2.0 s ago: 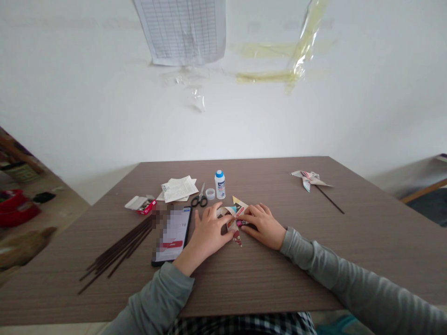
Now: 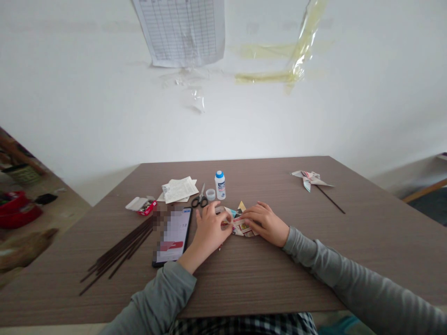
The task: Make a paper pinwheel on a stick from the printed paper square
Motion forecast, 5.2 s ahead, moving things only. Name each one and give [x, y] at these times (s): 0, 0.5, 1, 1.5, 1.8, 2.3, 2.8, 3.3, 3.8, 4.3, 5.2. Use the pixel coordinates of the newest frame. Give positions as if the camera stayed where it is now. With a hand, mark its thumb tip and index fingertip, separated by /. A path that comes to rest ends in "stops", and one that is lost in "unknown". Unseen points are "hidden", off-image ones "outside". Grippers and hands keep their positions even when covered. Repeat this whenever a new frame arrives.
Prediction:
white glue bottle with blue top: [220, 185] [220, 185] [220, 185] [220, 185] [220, 185] [220, 185] [219, 186] [244, 183] [251, 190] [251, 190] [260, 189]
left hand: [227, 225]/[230, 222] [227, 224]/[231, 219] [227, 223]/[226, 214] [226, 227]/[230, 212] [226, 229]/[231, 216] [225, 229]/[230, 220] [225, 230]/[230, 220] [226, 232]/[230, 220] [228, 231]/[231, 222] [230, 231]/[234, 221] [234, 234]/[236, 221]
right hand: [243, 222]/[235, 222] [244, 226]/[236, 224] [245, 223]/[239, 222] [247, 222]/[242, 225] [247, 217]/[242, 219] [223, 192]/[219, 179] [214, 191]/[217, 183] [239, 187]/[242, 180] [245, 195]/[249, 184] [253, 199]/[243, 195] [249, 195]/[251, 195]

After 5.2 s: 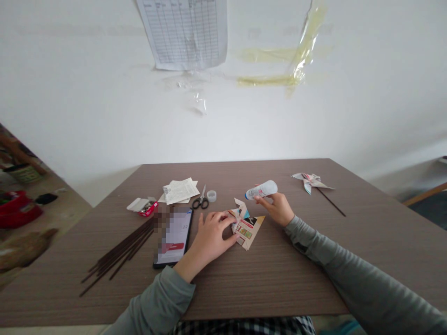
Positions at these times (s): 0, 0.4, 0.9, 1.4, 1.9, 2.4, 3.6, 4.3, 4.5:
white glue bottle with blue top: [262, 191] [255, 199] [250, 203] [248, 206] [247, 205] [247, 206] [262, 191] stops
right hand: [251, 197]/[253, 197] [244, 203]/[248, 204] [242, 209]/[244, 208] [240, 213]/[244, 211] [239, 214]/[242, 211] [239, 214]/[242, 211] [252, 196]/[250, 189] [262, 195]/[255, 181] [260, 194]/[252, 185]

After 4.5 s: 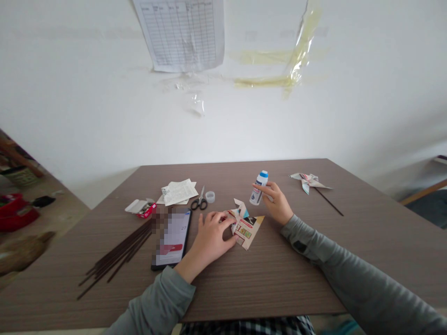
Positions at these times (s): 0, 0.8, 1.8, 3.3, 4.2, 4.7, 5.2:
white glue bottle with blue top: [259, 188] [253, 192] [238, 185] [222, 186] stops
right hand: [257, 195]/[250, 186] [254, 196]/[256, 198] [234, 191]/[236, 184] [247, 220]/[243, 220] [244, 232]/[243, 231] [247, 225]/[241, 226] [244, 220]/[245, 224]

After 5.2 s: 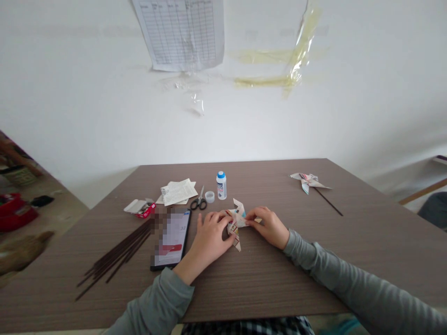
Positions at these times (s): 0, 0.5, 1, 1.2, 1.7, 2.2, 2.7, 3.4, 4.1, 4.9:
right hand: [244, 220]/[244, 224] [243, 221]/[242, 225] [242, 225]/[242, 226] [243, 225]/[242, 226] [244, 225]/[243, 227] [244, 224]/[243, 226] [243, 224]/[243, 227] [242, 227]/[237, 225] [242, 226]/[237, 225] [241, 227]/[235, 223]

